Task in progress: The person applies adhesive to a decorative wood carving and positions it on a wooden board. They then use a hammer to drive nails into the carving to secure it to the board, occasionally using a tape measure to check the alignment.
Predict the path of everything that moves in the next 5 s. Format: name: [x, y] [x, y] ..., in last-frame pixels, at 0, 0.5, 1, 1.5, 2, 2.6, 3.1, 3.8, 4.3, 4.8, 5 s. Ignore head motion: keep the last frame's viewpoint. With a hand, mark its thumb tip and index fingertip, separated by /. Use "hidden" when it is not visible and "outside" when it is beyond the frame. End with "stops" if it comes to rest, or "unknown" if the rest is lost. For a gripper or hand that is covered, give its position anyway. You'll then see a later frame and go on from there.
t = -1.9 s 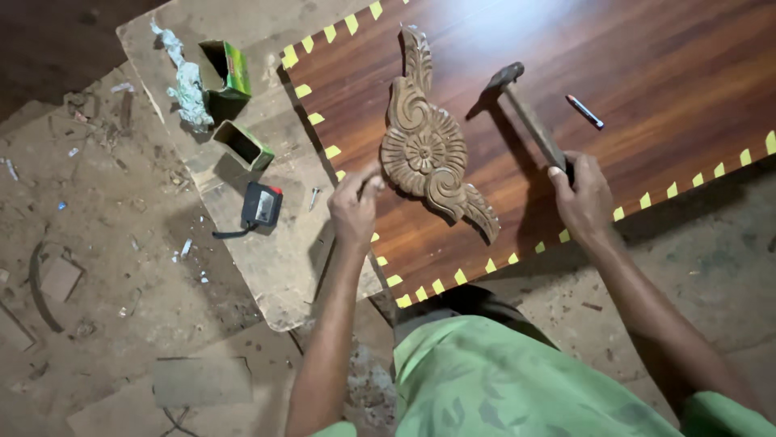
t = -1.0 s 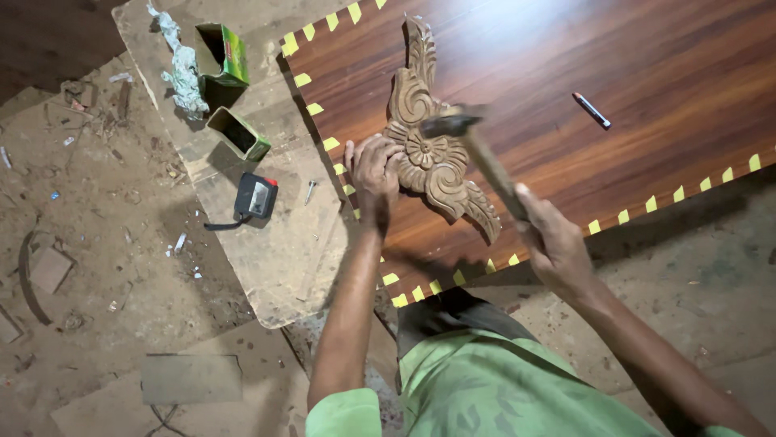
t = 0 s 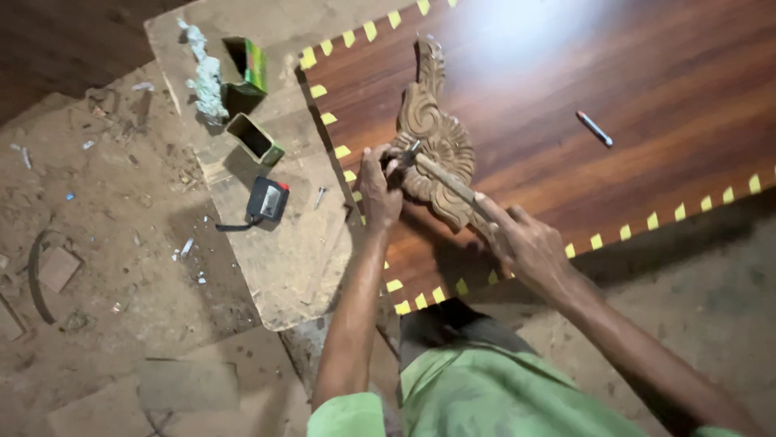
wooden-handled hammer: [453, 183] [477, 188] [477, 187] [457, 181] [451, 180] [527, 201] [529, 177] [497, 88] [491, 81] [500, 63] [517, 68]
small metal nail punch: [320, 197] [320, 197] [320, 197] [320, 197] [320, 189] [368, 91] [432, 44] [427, 48] [428, 55] [429, 39] [429, 38]
left hand: [392, 162]/[383, 144] [392, 158]/[380, 142] [373, 163]/[365, 146] [318, 196]/[309, 190] [322, 196]/[316, 186] [374, 105]/[377, 98] [424, 75]/[423, 64] [416, 78]/[421, 62] [422, 82]/[421, 70] [416, 74]/[416, 63] [422, 66]/[422, 55]
right hand: [498, 231]/[487, 193] [513, 228]/[512, 197] [503, 221]/[496, 197] [497, 222]/[482, 188] [492, 218]/[477, 182] [534, 252]/[550, 219] [532, 225]/[550, 192] [521, 145]/[527, 93] [523, 137]/[527, 85] [532, 134]/[538, 73] [532, 130]/[549, 70]

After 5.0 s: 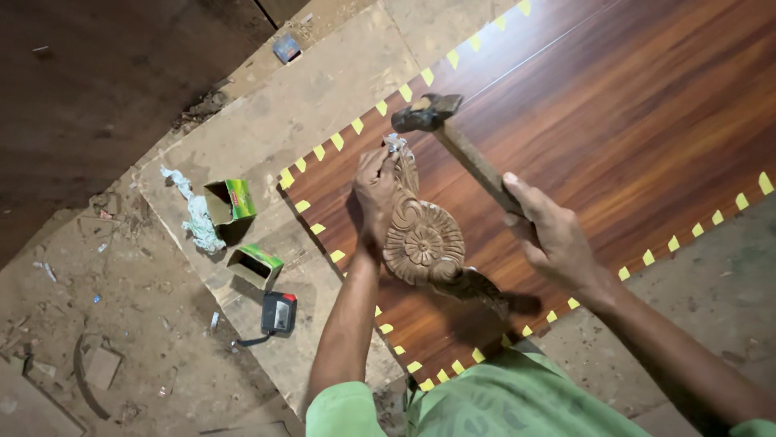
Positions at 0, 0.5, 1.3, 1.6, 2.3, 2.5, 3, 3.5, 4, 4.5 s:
wooden-handled hammer: [480, 169] [465, 158] [453, 179] [523, 211] [543, 262] [535, 267] [495, 252] [507, 249] [527, 249] [576, 248]
small metal nail punch: [392, 149] [396, 148] [394, 147] [407, 171] [437, 228] [437, 223] [435, 227] [439, 222] stops
left hand: [392, 154]/[390, 143] [394, 157]/[393, 143] [390, 160]/[391, 141] [404, 159]/[404, 155] [439, 228]/[439, 218] [435, 226]/[433, 214] [435, 223]/[434, 216] [434, 221]/[433, 212] stops
right hand: [508, 220]/[511, 174] [509, 208]/[497, 173] [500, 224]/[478, 174] [533, 259]/[548, 218] [551, 308]/[562, 271] [550, 313]/[557, 274] [542, 293]/[524, 254] [546, 298]/[540, 256] [550, 302]/[555, 256] [588, 288]/[615, 267]

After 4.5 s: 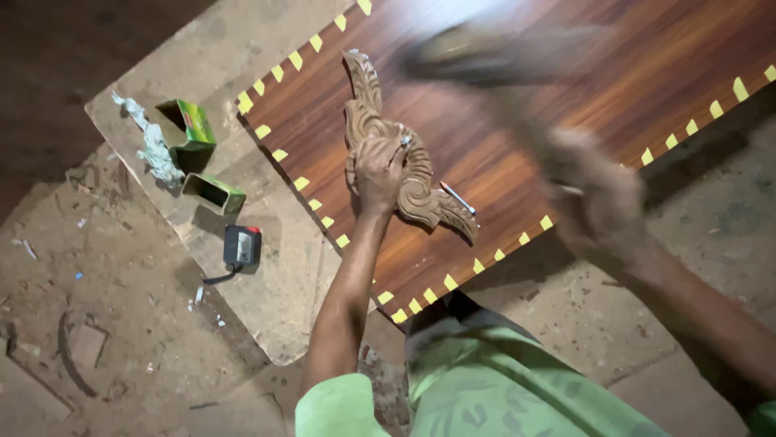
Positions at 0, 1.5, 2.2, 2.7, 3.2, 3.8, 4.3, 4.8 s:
wooden-handled hammer: [533, 134] [502, 191] [436, 188] [499, 195] [579, 168] [420, 186] [421, 177] [466, 185]
small metal nail punch: [404, 142] [353, 165] [368, 170] [368, 170] [366, 170] [367, 172] [368, 173] [375, 137]
left hand: [404, 149]/[401, 133] [354, 170]/[350, 160] [367, 175]/[360, 164] [357, 187]/[360, 164] [363, 176]/[359, 162] [364, 178]/[362, 166] [363, 167]/[359, 163] [358, 164]/[352, 158]
right hand: [549, 182]/[570, 140] [518, 238]/[522, 196] [475, 225]/[463, 187] [487, 216]/[493, 191] [490, 210]/[465, 182] [470, 235]/[454, 190] [470, 220]/[451, 176] [480, 222]/[486, 180]

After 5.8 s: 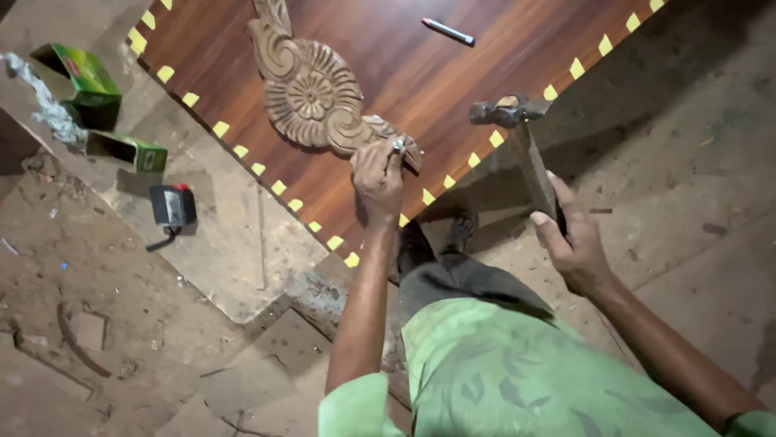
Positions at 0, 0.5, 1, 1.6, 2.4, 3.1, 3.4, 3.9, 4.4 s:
wooden-handled hammer: [533, 170] [537, 210] [484, 207] [519, 232] [532, 344] [476, 198] [472, 191] outside outside
small metal nail punch: [396, 146] [398, 145] [397, 145] [396, 145] [397, 144] [394, 153] [349, 144] [268, 127] [183, 186]
left hand: [402, 151]/[396, 140] [397, 145]/[390, 135] [395, 146]/[393, 142] [399, 145]/[392, 138] [397, 144]/[391, 136] [396, 147]/[393, 137] [390, 146]/[397, 133] [304, 137]/[297, 134] [214, 197]/[151, 186]
right hand: [537, 216]/[547, 174] [521, 212]/[527, 163] [507, 206]/[492, 163] [526, 204]/[530, 153] [514, 214]/[512, 172] [513, 205]/[487, 152] [505, 188]/[493, 138] outside [400, 65]/[372, 28]

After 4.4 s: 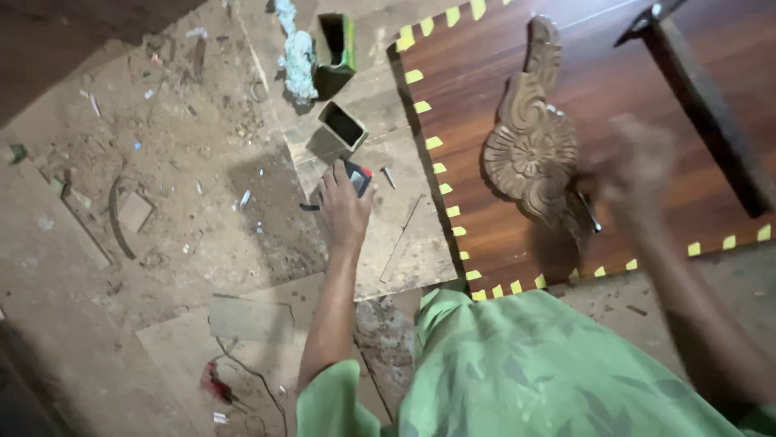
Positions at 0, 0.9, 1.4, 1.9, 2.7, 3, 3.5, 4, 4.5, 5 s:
black and red tape measure: [352, 180] [390, 268] [348, 235] [360, 233] [335, 236] [352, 201] [345, 200] stops
short dark pencil: [589, 212] [589, 212] [589, 212] [589, 212] [590, 209] [587, 205] [523, 180] [456, 154] [388, 128] [388, 128]
thin wooden strip: [400, 238] [400, 238] [400, 238] [400, 238] [400, 238] [400, 238] [400, 238] [426, 249] [452, 260] [484, 266]
left hand: [373, 186]/[331, 156] [389, 290]/[409, 249] [351, 254]/[371, 217] [362, 252]/[378, 212] [350, 246]/[334, 213] [366, 210]/[342, 181] [393, 202]/[396, 181] [397, 244]/[398, 223] [447, 268]/[454, 250] [445, 277]/[426, 272]
right hand: [611, 161]/[616, 129] [496, 222]/[498, 218] [510, 230]/[530, 210] [513, 227]/[531, 210] [595, 221]/[604, 205] [595, 218]/[605, 206] [601, 210]/[603, 193] [387, 114]/[382, 93] [473, 270]/[469, 246] [529, 281]/[523, 257]

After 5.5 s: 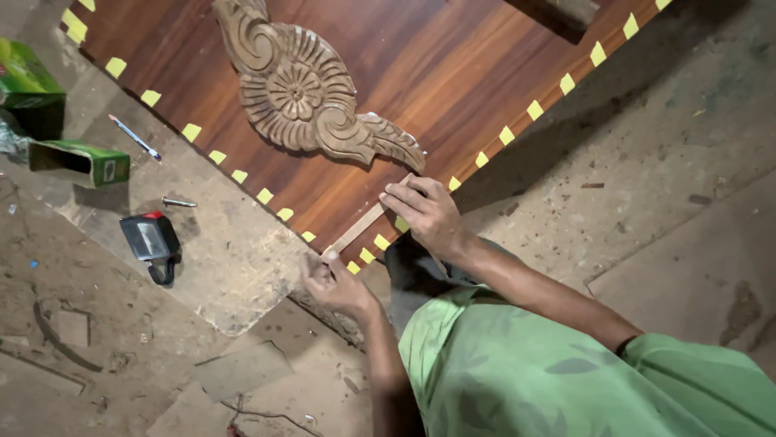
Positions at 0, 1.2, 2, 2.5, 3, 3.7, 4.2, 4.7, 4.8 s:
wooden-handled hammer: [552, 12] [552, 12] [552, 12] [552, 12] outside outside outside outside outside
thin wooden strip: [363, 223] [356, 219] [170, 1] [162, 2] [194, 13] [192, 8] outside [236, 131] [289, 187]
left hand: [327, 254]/[308, 254] [338, 237]/[316, 239] [153, 58]/[139, 64] [150, 58]/[139, 60] [155, 63]/[144, 64] [150, 56]/[141, 57] [146, 46]/[119, 34] [246, 196]/[248, 196] [275, 232]/[276, 226]
right hand: [405, 216]/[386, 197] [402, 216]/[372, 188] [213, 41]/[167, 3] [189, 32]/outside outside outside outside outside [346, 83]/[323, 36]

